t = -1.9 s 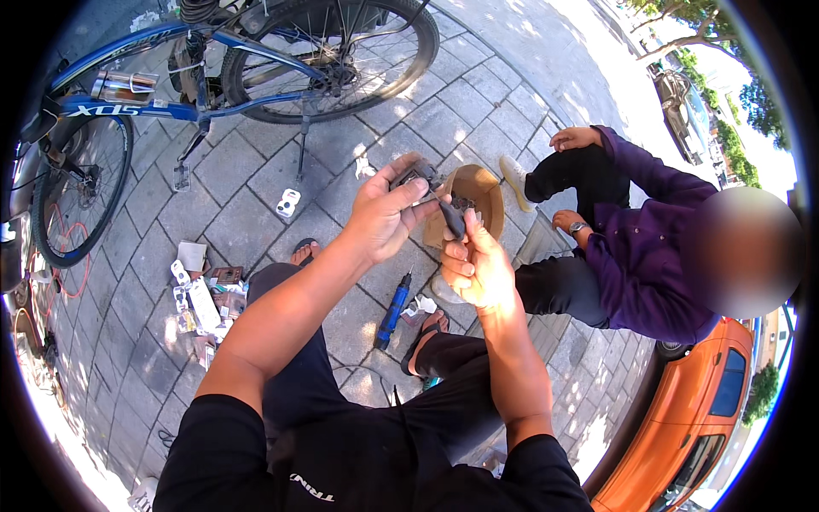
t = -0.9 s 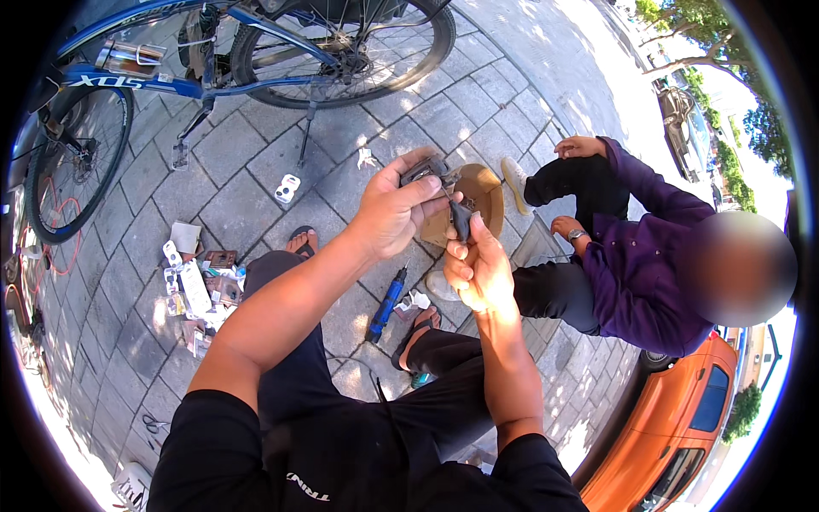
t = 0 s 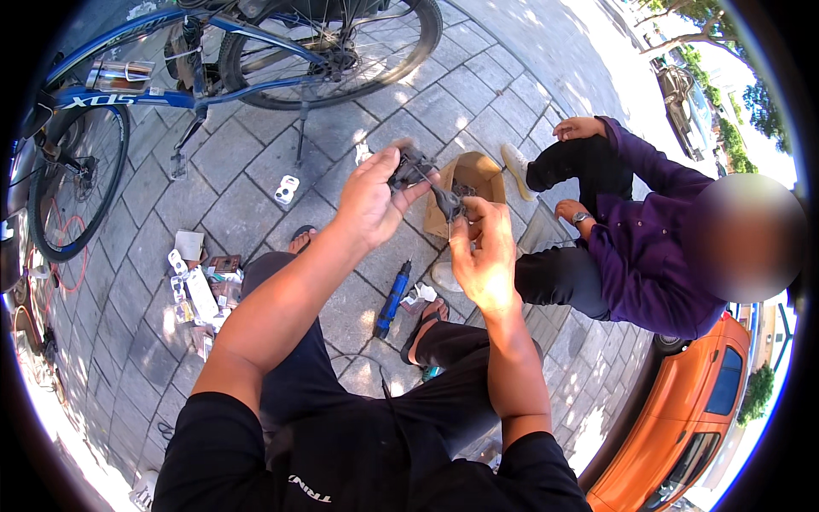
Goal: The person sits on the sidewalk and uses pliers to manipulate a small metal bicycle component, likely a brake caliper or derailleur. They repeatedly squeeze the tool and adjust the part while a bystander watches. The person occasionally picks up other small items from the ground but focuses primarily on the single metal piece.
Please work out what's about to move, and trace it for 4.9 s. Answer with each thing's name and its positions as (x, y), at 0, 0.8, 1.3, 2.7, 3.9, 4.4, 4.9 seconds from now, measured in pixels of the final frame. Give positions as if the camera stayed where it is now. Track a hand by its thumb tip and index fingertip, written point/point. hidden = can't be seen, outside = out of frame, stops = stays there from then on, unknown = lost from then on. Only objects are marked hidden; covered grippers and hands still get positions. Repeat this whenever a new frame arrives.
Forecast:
dark metal brake caliper: (409, 168) (407, 172) (411, 174) (387, 224) (400, 255) (393, 235) (401, 235)
black Y-shaped hex wrench: (448, 202) (439, 209) (440, 212) (433, 242) (425, 270) (439, 250) (444, 247)
left hand: (393, 149)/(414, 147) (393, 152)/(412, 152) (394, 155)/(414, 152) (396, 187)/(402, 204) (414, 217)/(416, 238) (400, 193)/(407, 213) (407, 193)/(413, 213)
right hand: (458, 218)/(469, 214) (457, 219)/(461, 217) (462, 212)/(443, 235) (444, 253)/(457, 217) (424, 272)/(435, 272) (460, 233)/(446, 241) (445, 264)/(456, 240)

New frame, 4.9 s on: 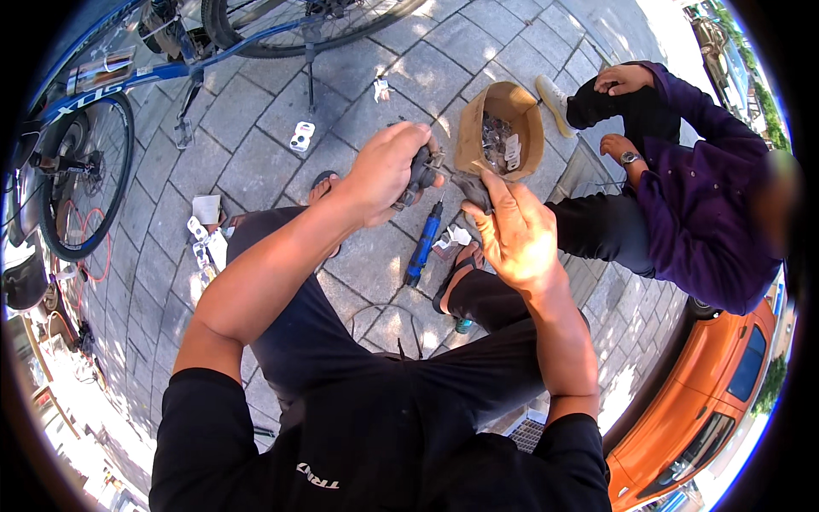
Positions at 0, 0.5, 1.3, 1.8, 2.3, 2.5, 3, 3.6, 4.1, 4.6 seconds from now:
dark metal brake caliper: (420, 175) (419, 165) (408, 159) (413, 163) (420, 156) (417, 157) (415, 160) (421, 174) (407, 161) (416, 168)
black Y-shaped hex wrench: (472, 189) (488, 189) (481, 172) (431, 199) (487, 180) (482, 192) (478, 180) (474, 196) (464, 182) (460, 195)
left hand: (424, 125)/(433, 150) (419, 117)/(432, 141) (413, 111)/(426, 134) (418, 119)/(428, 135) (410, 100)/(433, 127) (410, 102)/(433, 128) (416, 116)/(431, 134) (423, 127)/(435, 145) (409, 116)/(424, 134) (417, 123)/(429, 138)
right hand: (474, 211)/(487, 181) (497, 185)/(501, 198) (496, 195)/(505, 184) (455, 208)/(445, 180) (519, 171)/(505, 157) (504, 180)/(490, 164) (474, 198)/(482, 172) (478, 201)/(485, 198) (478, 202)/(496, 185) (492, 169)/(467, 217)

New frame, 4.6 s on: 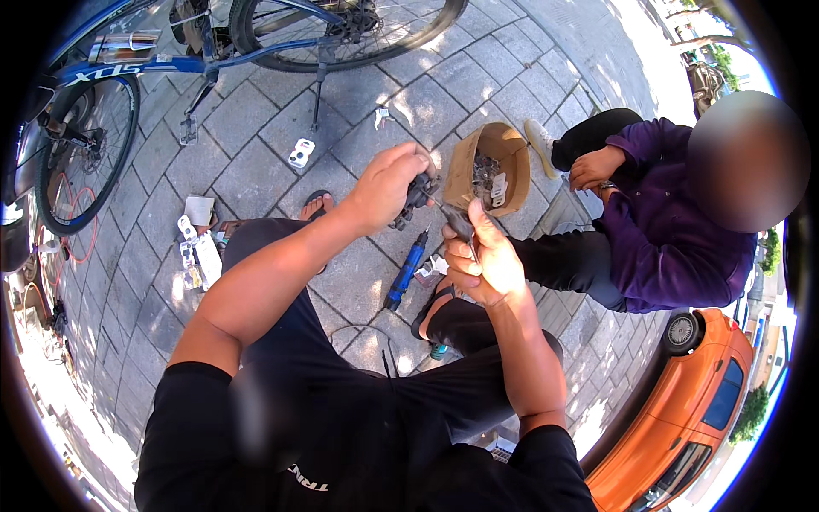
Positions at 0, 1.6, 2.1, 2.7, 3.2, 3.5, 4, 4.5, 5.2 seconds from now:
dark metal brake caliper: (417, 195) (268, 163) (301, 183) (377, 196) (379, 205) (412, 218) (444, 229) (433, 225) (435, 224)
black Y-shaped hex wrench: (458, 221) (389, 351) (389, 351) (389, 351) (398, 342) (408, 339) (539, 274) (537, 260) (523, 260)
left hand: (423, 154)/(432, 169) (273, 138)/(275, 139) (307, 176)/(306, 155) (370, 147)/(397, 162) (384, 164)/(403, 188) (413, 174)/(438, 196) (452, 183)/(464, 203) (443, 185)/(453, 201) (445, 187)/(455, 203)
right hand: (484, 202)/(458, 244) (391, 357)/(391, 353) (370, 387)/(368, 385) (419, 356)/(423, 353) (387, 364)/(381, 358) (396, 363)/(397, 357) (539, 261)/(523, 245) (496, 257)/(496, 232) (482, 260)/(487, 236)

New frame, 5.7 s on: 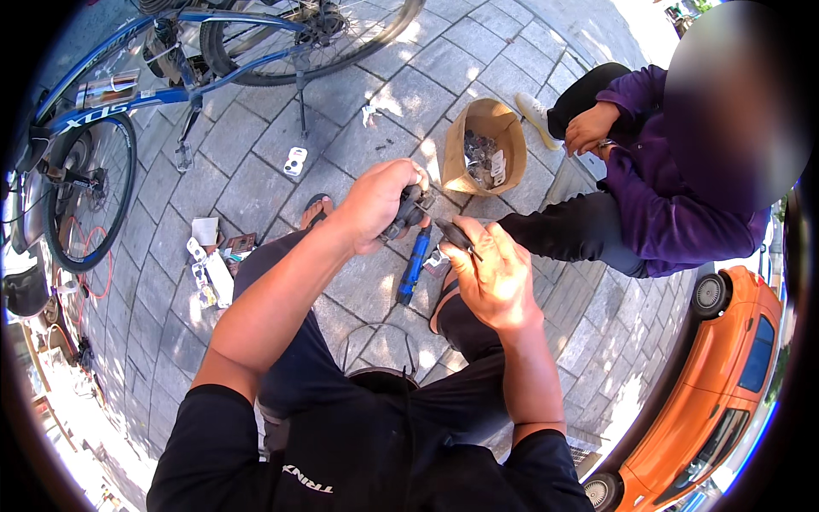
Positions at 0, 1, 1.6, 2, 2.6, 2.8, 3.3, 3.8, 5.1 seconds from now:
dark metal brake caliper: (408, 211) (417, 218) (410, 216) (403, 203) (401, 208) (397, 204) (398, 202) (400, 210) (409, 163)
black Y-shaped hex wrench: (456, 236) (457, 246) (459, 237) (460, 219) (448, 224) (450, 221) (445, 219) (445, 231) (473, 181)
left hand: (413, 173)/(426, 185) (417, 184)/(426, 195) (413, 175)/(425, 189) (400, 161)/(415, 174) (399, 168)/(412, 180) (396, 164)/(411, 176) (391, 166)/(408, 177) (401, 171)/(413, 186) (400, 122)/(414, 133)
right hand: (448, 252)/(463, 224) (474, 238)/(456, 265) (461, 250)/(469, 247) (475, 227)/(477, 233) (473, 216)/(464, 252) (467, 237)/(475, 222) (469, 210)/(460, 245) (446, 242)/(452, 243) (472, 165)/(466, 193)

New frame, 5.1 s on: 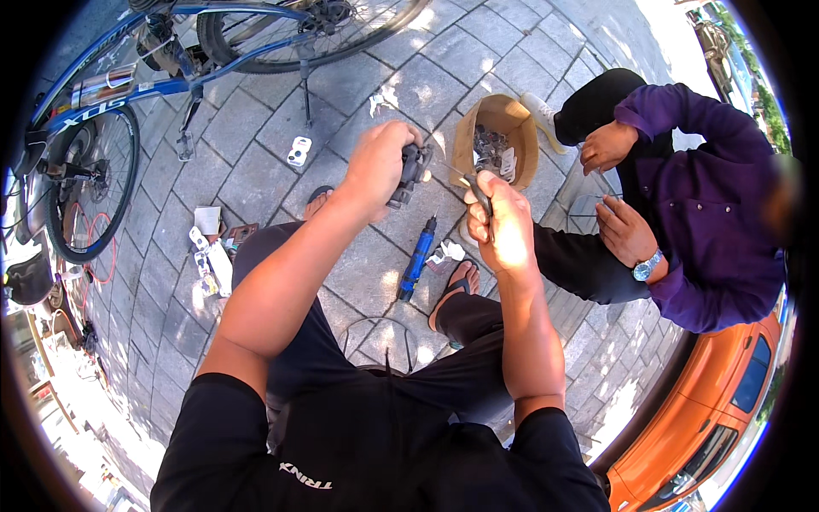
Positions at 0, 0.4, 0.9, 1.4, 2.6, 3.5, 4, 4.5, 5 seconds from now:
dark metal brake caliper: (411, 172) (390, 165) (422, 147) (445, 132) (442, 143) (448, 148) (453, 152) (453, 154) (440, 155)
black Y-shaped hex wrench: (479, 192) (334, 273) stops
left hand: (403, 127)/(418, 139) (379, 116)/(397, 131) (395, 124)/(418, 121) (430, 146)/(423, 115) (434, 165)/(436, 116) (434, 178)/(437, 119) (432, 183)/(441, 119) (430, 179)/(441, 119) (421, 156)/(431, 127)
right hand: (478, 176)/(470, 205) (418, 212)/(427, 200) (442, 172)/(439, 162) (448, 168)/(456, 148) (423, 186)/(445, 145) (437, 177)/(475, 143) (460, 174)/(501, 144) (455, 173)/(496, 143) (404, 190)/(472, 133)

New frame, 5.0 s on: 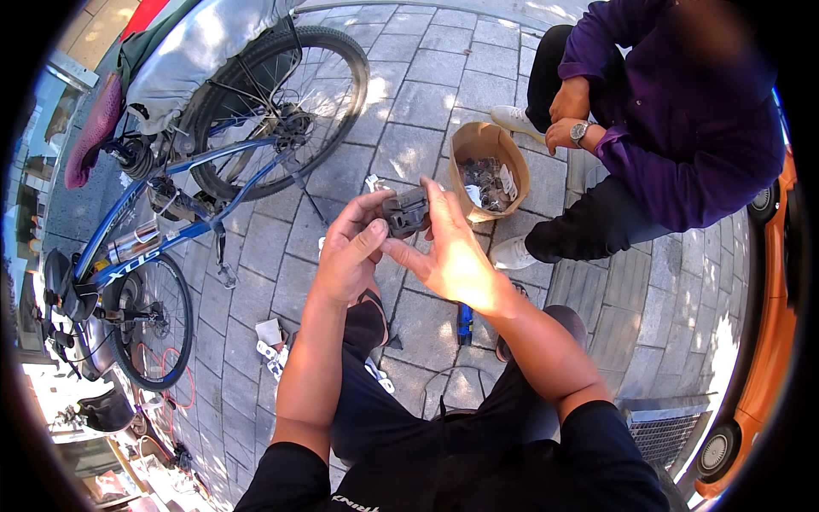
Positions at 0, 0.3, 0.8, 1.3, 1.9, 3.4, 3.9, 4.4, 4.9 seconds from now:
dark metal brake caliper: (406, 214) (405, 221) (408, 220) (411, 220) (413, 217) (492, 278) (478, 273) (482, 262) (485, 250)
left hand: (384, 223)/(391, 195) (387, 235)/(388, 210) (392, 241)/(388, 209) (396, 243)/(391, 209) (397, 233)/(395, 201) (402, 398)/(393, 391) (418, 359)/(420, 344) (423, 393)/(424, 384) (437, 411)/(437, 406)
right hand: (389, 254)/(427, 181) (392, 260)/(428, 185) (398, 257)/(420, 186) (402, 254)/(423, 187) (407, 244)/(433, 184) (482, 273)/(490, 275) (473, 280)/(479, 281) (474, 268)/(475, 279) (476, 257)/(483, 258)

